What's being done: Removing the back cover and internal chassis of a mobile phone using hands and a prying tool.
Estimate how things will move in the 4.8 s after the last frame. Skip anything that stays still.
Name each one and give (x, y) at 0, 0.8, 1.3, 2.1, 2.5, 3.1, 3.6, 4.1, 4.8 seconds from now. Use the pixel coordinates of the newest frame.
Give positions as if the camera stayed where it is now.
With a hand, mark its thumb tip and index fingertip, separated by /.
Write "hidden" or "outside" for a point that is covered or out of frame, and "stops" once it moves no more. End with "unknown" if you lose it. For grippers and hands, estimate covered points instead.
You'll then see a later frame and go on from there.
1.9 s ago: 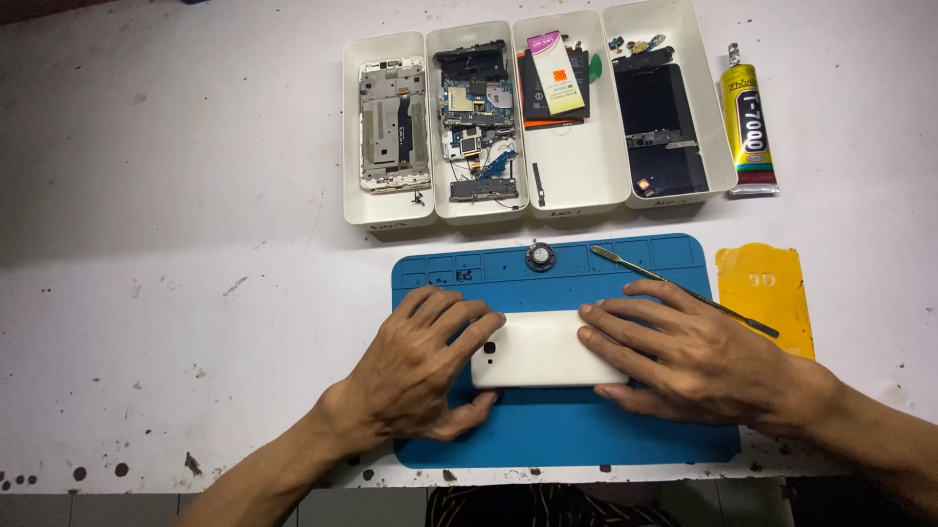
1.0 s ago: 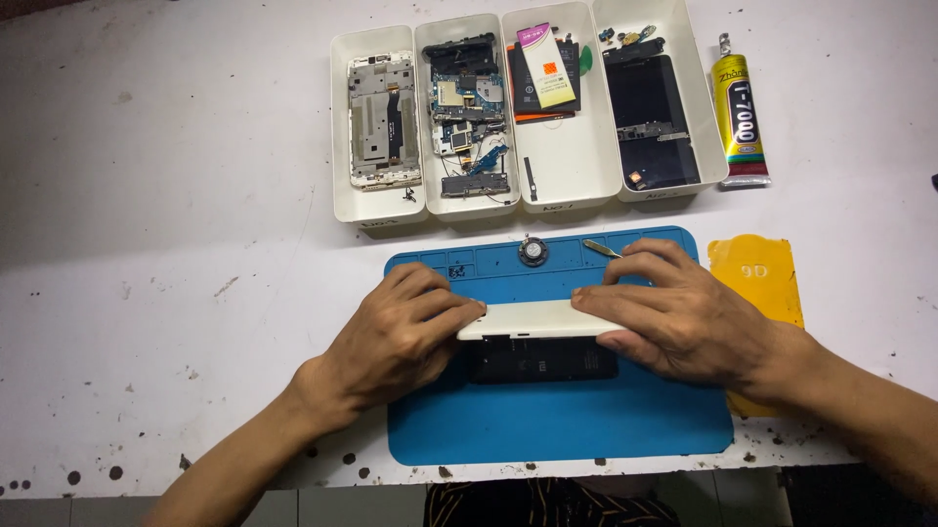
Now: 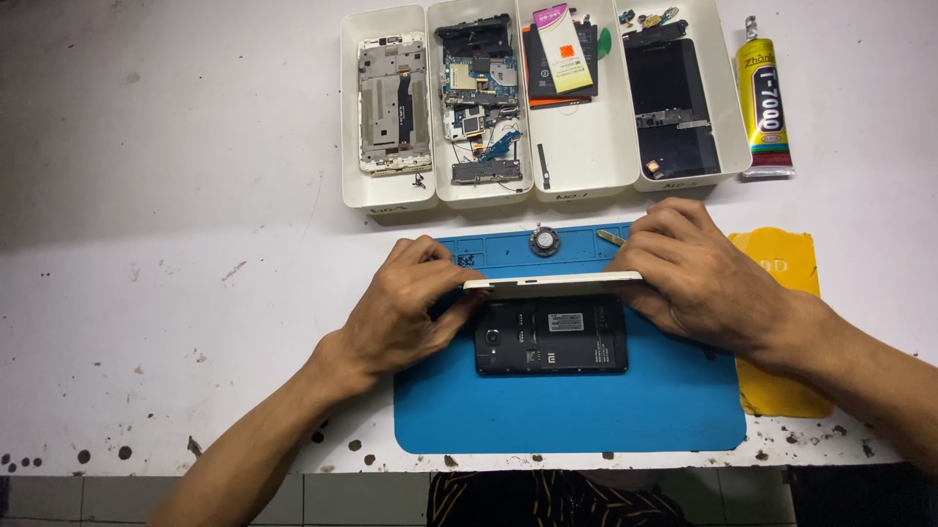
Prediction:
white phone back cover: (553, 283) (548, 279) (545, 314) (550, 332) (545, 339) (556, 327) (550, 332) (554, 328) (576, 261)
left hand: (482, 297)/(482, 281) (473, 270)/(468, 236) (498, 255)/(508, 234) (532, 311)/(529, 250) (500, 269)/(514, 248) (475, 260)/(486, 238) (505, 299)/(507, 243) (502, 284)/(490, 245) (492, 266)/(480, 260)
right hand: (611, 293)/(614, 272) (620, 283)/(611, 256) (610, 374)/(585, 318) (597, 431)/(589, 382) (589, 432)/(587, 387) (602, 425)/(595, 377) (621, 421)/(599, 365) (618, 378)/(593, 334) (639, 322)/(645, 216)

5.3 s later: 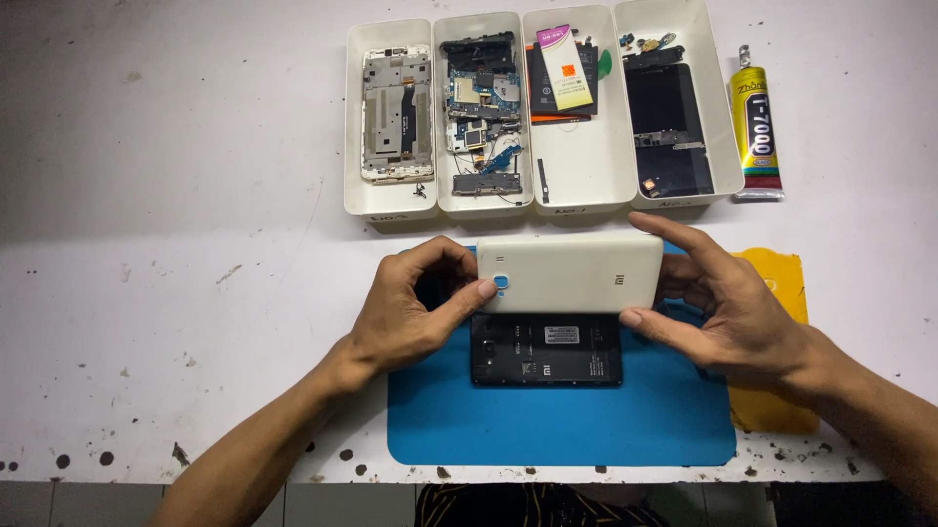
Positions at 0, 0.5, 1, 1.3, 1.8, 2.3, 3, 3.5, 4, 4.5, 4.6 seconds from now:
left hand: (492, 286)/(475, 287) (483, 281)/(481, 253) (475, 275)/(481, 253) (476, 276)/(481, 253) (477, 275)/(482, 255) (474, 270)/(480, 244) (477, 271)/(485, 234) (478, 274)/(484, 263) (484, 288)/(487, 272) (485, 286)/(483, 237) (484, 284)/(477, 230)
right hand: (631, 326)/(635, 217) (625, 334)/(628, 224) (625, 334)/(628, 225) (624, 333)/(626, 225) (626, 339)/(627, 227) (634, 339)/(622, 228) (633, 341)/(626, 226) (646, 295)/(630, 290) (652, 298)/(635, 267) (643, 313)/(629, 286) (641, 316)/(628, 283)

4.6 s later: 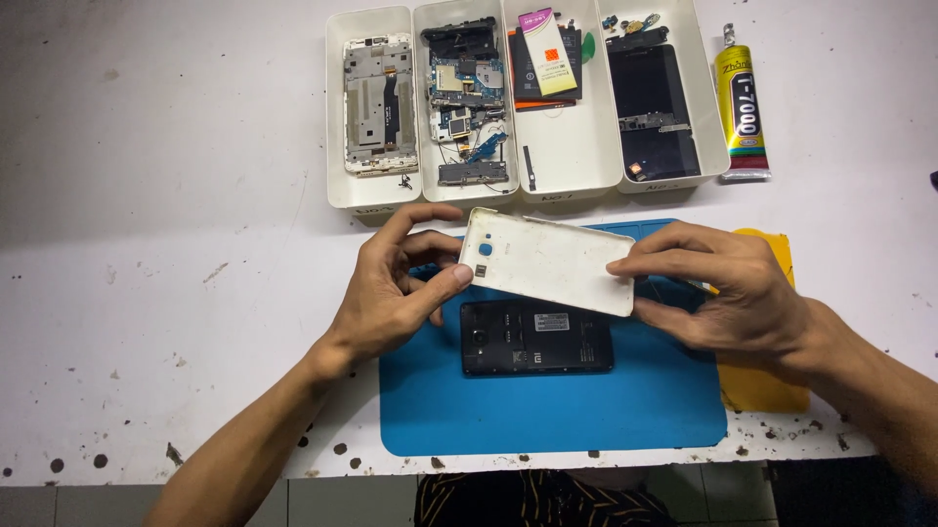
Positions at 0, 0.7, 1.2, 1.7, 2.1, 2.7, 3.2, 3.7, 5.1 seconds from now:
white phone back cover: (548, 262) (538, 310) (519, 337) (523, 340) (523, 339) (526, 336) (527, 324) (519, 316) (527, 290)
metal prying tool: (600, 240) (600, 240) (600, 240) (647, 263) (649, 260) (629, 227) (619, 230) (642, 213) (642, 217)
left hand: (470, 272)/(462, 219) (485, 285)/(493, 237) (486, 286)/(499, 247) (491, 285)/(495, 257) (483, 295)/(484, 263) (507, 429)/(521, 359) (500, 399)/(508, 390) (502, 409)/(492, 402) (495, 335)/(513, 295)
right hand: (629, 300)/(615, 267) (578, 380)/(556, 382) (649, 284)/(640, 239) (661, 284)/(651, 257) (664, 277)/(651, 251) (647, 219)/(612, 211) (621, 246)/(605, 222) (629, 228)/(631, 212) (619, 235)/(634, 222)

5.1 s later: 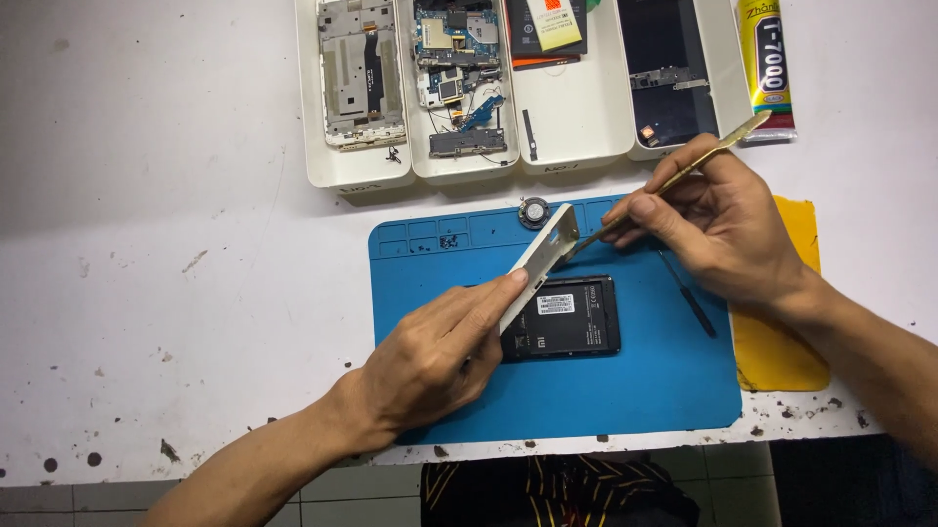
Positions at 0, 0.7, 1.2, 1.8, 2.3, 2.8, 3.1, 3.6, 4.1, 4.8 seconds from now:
metal prying tool: (660, 190) (656, 192) (664, 184) (655, 185) (647, 198) stops
right hand: (632, 210)/(648, 194) (630, 211)/(640, 195) (639, 199)/(649, 185) (636, 196)/(643, 184) (621, 218)/(627, 203) (623, 218)/(630, 205) (624, 216)/(631, 203) (614, 236)/(623, 218) (622, 227)/(628, 209) (624, 226)/(632, 210)

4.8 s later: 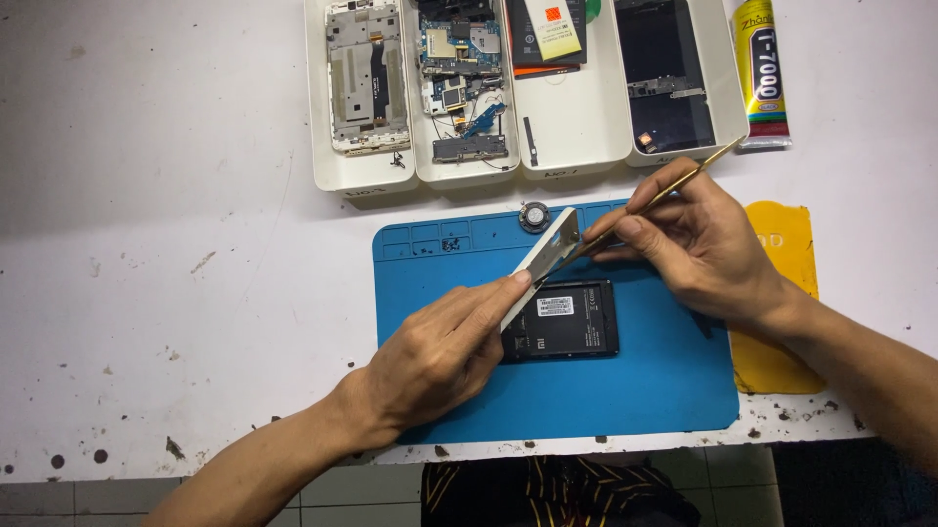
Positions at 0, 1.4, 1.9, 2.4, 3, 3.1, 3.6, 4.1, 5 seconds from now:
metal prying tool: (645, 209) (684, 174) (673, 175) (659, 186) (661, 181) (658, 190) stops
right hand: (621, 229)/(629, 213) (655, 188)/(669, 172) (651, 185)/(657, 172) (637, 199)/(646, 186) (641, 195)/(649, 179) (637, 207)/(643, 193) (635, 212)/(641, 196) (636, 208)/(646, 195) (627, 208)/(639, 192)

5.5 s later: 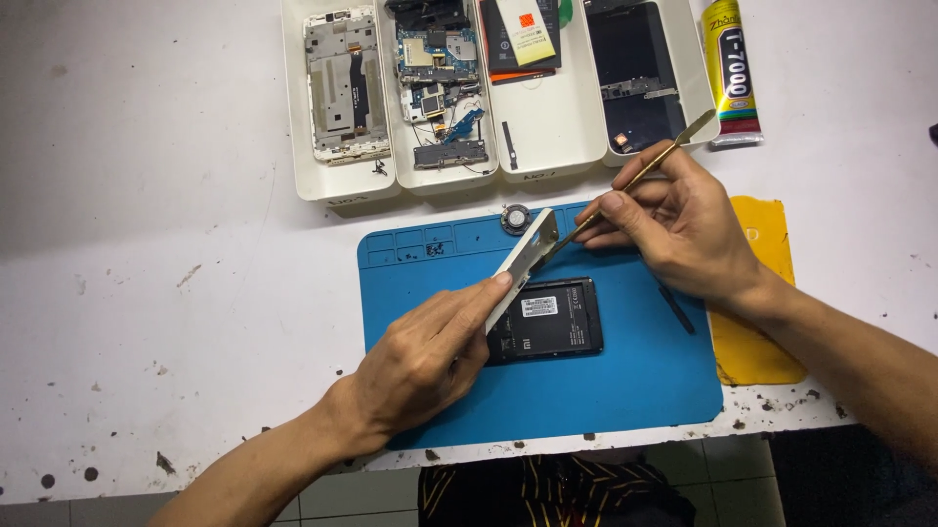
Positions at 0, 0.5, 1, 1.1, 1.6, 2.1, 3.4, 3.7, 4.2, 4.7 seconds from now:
metal prying tool: (626, 189) (627, 187) (629, 188) (628, 190) (639, 180) (640, 177) (625, 201) (625, 200) (621, 202) (648, 173)
right hand: (602, 206)/(613, 190) (607, 202)/(618, 186) (610, 206)/(617, 189) (607, 209)/(616, 194) (621, 197)/(630, 178) (622, 192)/(633, 173) (602, 222)/(611, 203) (601, 224)/(607, 208) (600, 228)/(606, 210) (629, 192)/(637, 175)

